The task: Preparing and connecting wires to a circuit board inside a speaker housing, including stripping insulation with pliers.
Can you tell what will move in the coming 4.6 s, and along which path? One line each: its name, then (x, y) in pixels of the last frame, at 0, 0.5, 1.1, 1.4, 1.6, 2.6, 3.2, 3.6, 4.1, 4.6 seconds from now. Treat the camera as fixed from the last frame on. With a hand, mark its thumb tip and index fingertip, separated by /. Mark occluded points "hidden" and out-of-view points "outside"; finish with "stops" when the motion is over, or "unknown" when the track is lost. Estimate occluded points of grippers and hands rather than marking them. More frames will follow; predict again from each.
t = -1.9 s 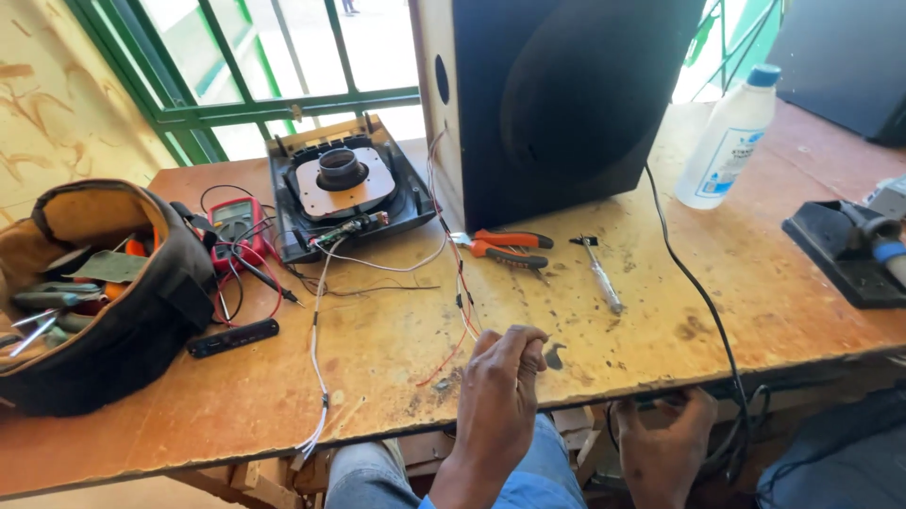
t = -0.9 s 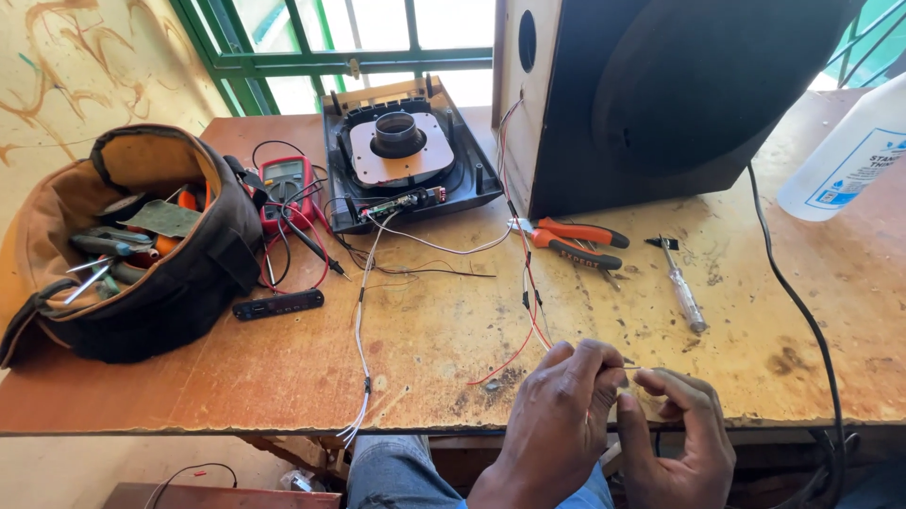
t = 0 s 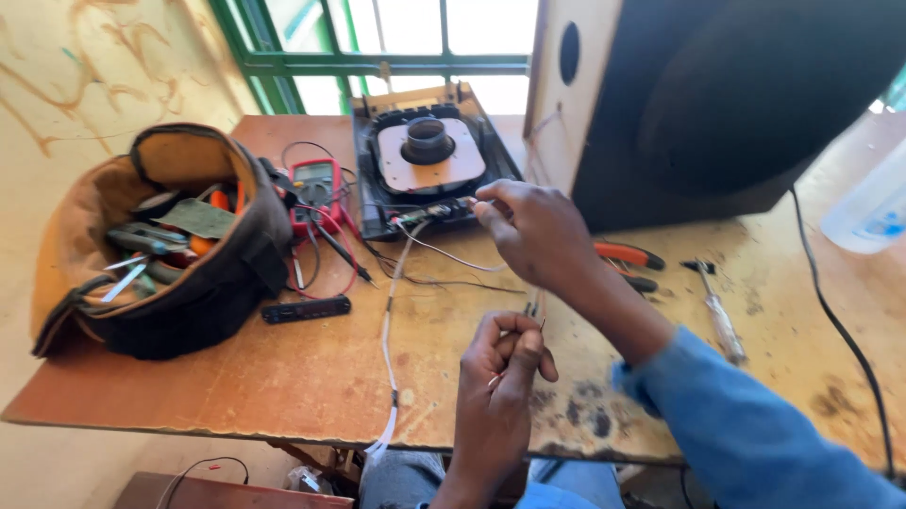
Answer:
black audio player circuit module with red display: (430, 213) (409, 211) (425, 243) (413, 237) (407, 250) stops
bundle of red and white wires: (535, 305) (502, 288) (500, 288) (501, 290) (506, 290) (579, 315) (552, 300) (532, 294) (578, 310) (619, 336)
green power plug with black cord: hidden hidden hidden hidden hidden hidden hidden (680, 287) outside (749, 475)
left hand: (536, 335)/(541, 339) (495, 322)/(504, 327) (517, 335)/(521, 339) (518, 337)/(522, 342) (512, 331)/(518, 332) (652, 409)/(654, 402) (573, 340)/(573, 342) (532, 328)/(540, 324) (635, 388)/(627, 386) (649, 390)/(638, 393)
right hand: (482, 210)/(482, 201) (444, 199)/(442, 198) (454, 230)/(452, 216) (443, 236)/(441, 220) (442, 229)/(442, 227) (711, 473)/(768, 475) unknown

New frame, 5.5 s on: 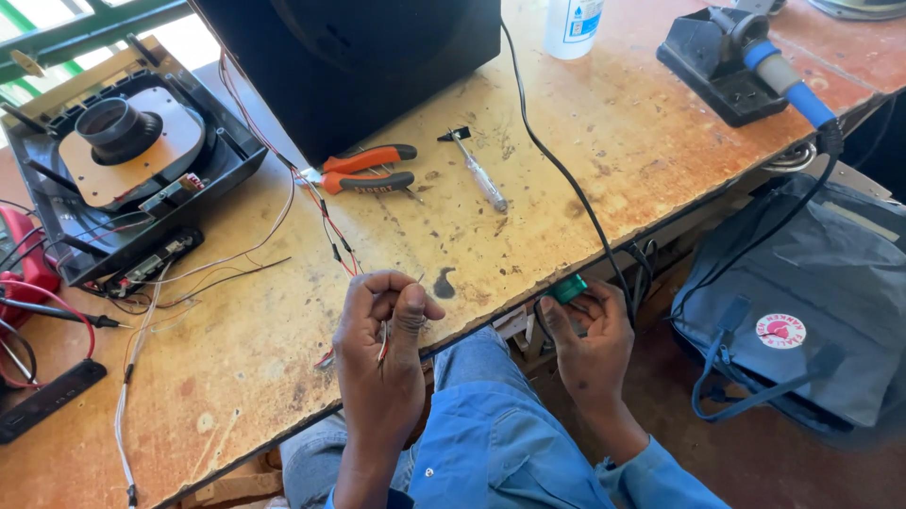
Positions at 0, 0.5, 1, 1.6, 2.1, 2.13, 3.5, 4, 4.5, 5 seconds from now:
bundle of red and white wires: (341, 253) (339, 256) (323, 253) (309, 252) (302, 247) (303, 247) (325, 236) (358, 240) (288, 241) (236, 256)
green power plug with black cord: (568, 290) hidden hidden hidden hidden hidden hidden hidden (615, 229) (494, 105)
left hand: (413, 290)/(419, 295) (418, 292)/(422, 298) (416, 290)/(420, 302) (405, 291)/(410, 304) (398, 288)/(402, 299) (399, 289)/(403, 300) (442, 284)/(446, 268) (481, 294)/(487, 287) (368, 288)/(387, 269) (236, 281)/(232, 267)
right hand: (547, 306)/(575, 283) (534, 297)/(564, 278) (466, 297)/(460, 265) (425, 285)/(427, 269) (439, 281)/(434, 285) (441, 276)/(433, 285) (517, 292)/(510, 287) (532, 294)/(572, 284) (574, 247)/(609, 192) (465, 86)/(471, 56)

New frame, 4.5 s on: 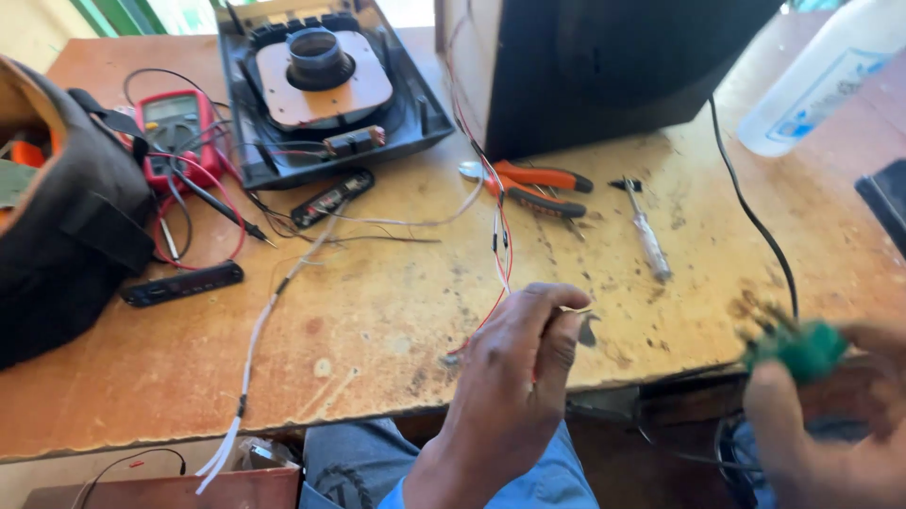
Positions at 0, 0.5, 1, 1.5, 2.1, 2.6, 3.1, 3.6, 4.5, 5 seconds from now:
bundle of red and white wires: (501, 242) (439, 233) (430, 177) (444, 165) (422, 224) (439, 226) (450, 239) (430, 226) (424, 232) (425, 236)
green power plug with black cord: (796, 352) (670, 173) (684, 201) stops
left hand: (571, 320)/(585, 307) (435, 259)/(425, 241) (445, 255)/(430, 227) (420, 241)/(423, 255) (442, 276)/(444, 278) (438, 280)/(447, 295) (437, 270)/(439, 282) (431, 266)/(434, 279) (448, 307)/(439, 278) (435, 270)/(441, 284)
right hand: (763, 357)/(828, 319) (654, 145)/(671, 119) (385, 284)/(381, 272) (428, 230)/(436, 245) (441, 254)/(471, 263) (439, 232)/(479, 243) (472, 199)/(484, 206) (435, 241)/(435, 253) (403, 306)/(419, 301) (449, 256)/(472, 287)

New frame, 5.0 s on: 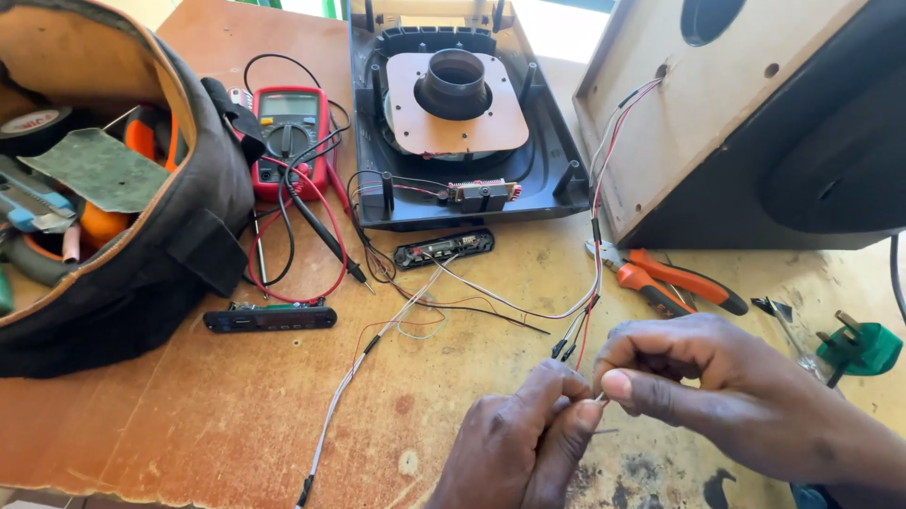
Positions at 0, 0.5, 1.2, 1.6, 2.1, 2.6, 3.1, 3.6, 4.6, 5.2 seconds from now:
bundle of red and white wires: (571, 344) (573, 348) (573, 350) (592, 350) (598, 356) (595, 354) (584, 346) (579, 342) (585, 333) (591, 327)
left hand: (593, 406)/(583, 410) (599, 412)/(598, 420) (604, 430)/(604, 425) (609, 423)/(606, 425) (593, 420)/(592, 441) (575, 384)/(575, 404) (564, 383)/(557, 392) (570, 388)/(548, 385) (532, 351)/(521, 367) (577, 404)/(551, 382)
right hand: (600, 380)/(611, 417) (615, 407)/(606, 404) (623, 418)/(654, 430) (631, 388)/(661, 411) (642, 367)/(659, 378) (657, 318)/(662, 321) (587, 399)/(597, 418) (612, 387)/(599, 415) (589, 342)/(599, 379) (607, 359)/(616, 394)

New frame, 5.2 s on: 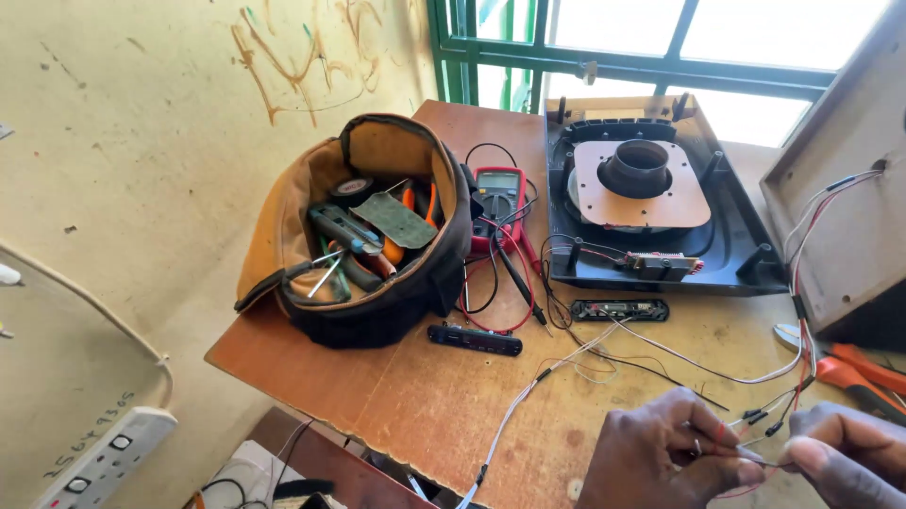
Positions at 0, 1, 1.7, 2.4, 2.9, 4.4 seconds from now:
bundle of red and white wires: (776, 410) (763, 428) stops
left hand: (762, 473)/(730, 447) outside outside outside outside outside
right hand: (796, 446)/(806, 490) outside outside outside outside outside

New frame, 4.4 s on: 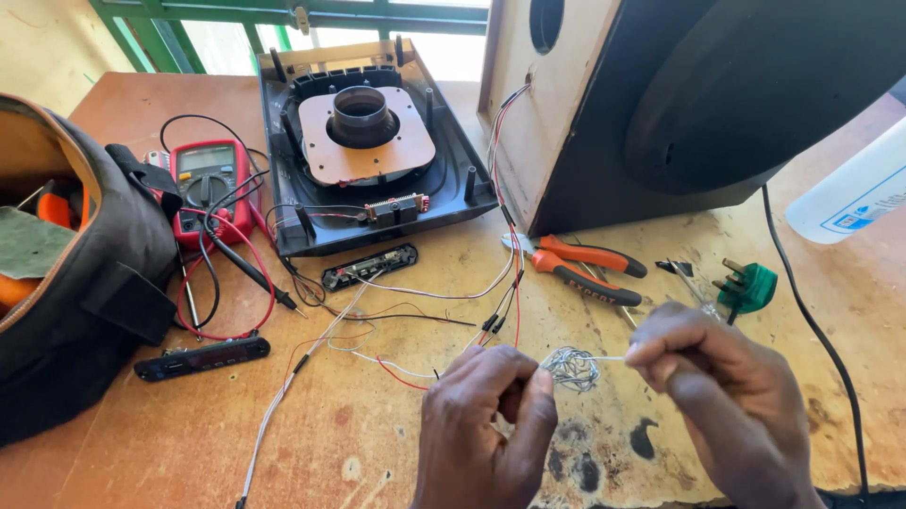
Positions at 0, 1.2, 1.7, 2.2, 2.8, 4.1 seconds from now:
tangled coil of solder wire: (571, 369) (585, 375) (577, 380) (573, 402) (595, 400) (709, 423)
left hand: (546, 378)/(539, 407) (569, 410)/(564, 388) (562, 401)/(555, 388) (555, 397)/(561, 374) (617, 412)/(609, 412) (755, 419)/(730, 433)
right hand: (651, 362)/(631, 359) (600, 384)/(602, 390) (588, 390)/(603, 384) (578, 384)/(577, 384) (687, 383)/(683, 426) (823, 199)/(856, 201)

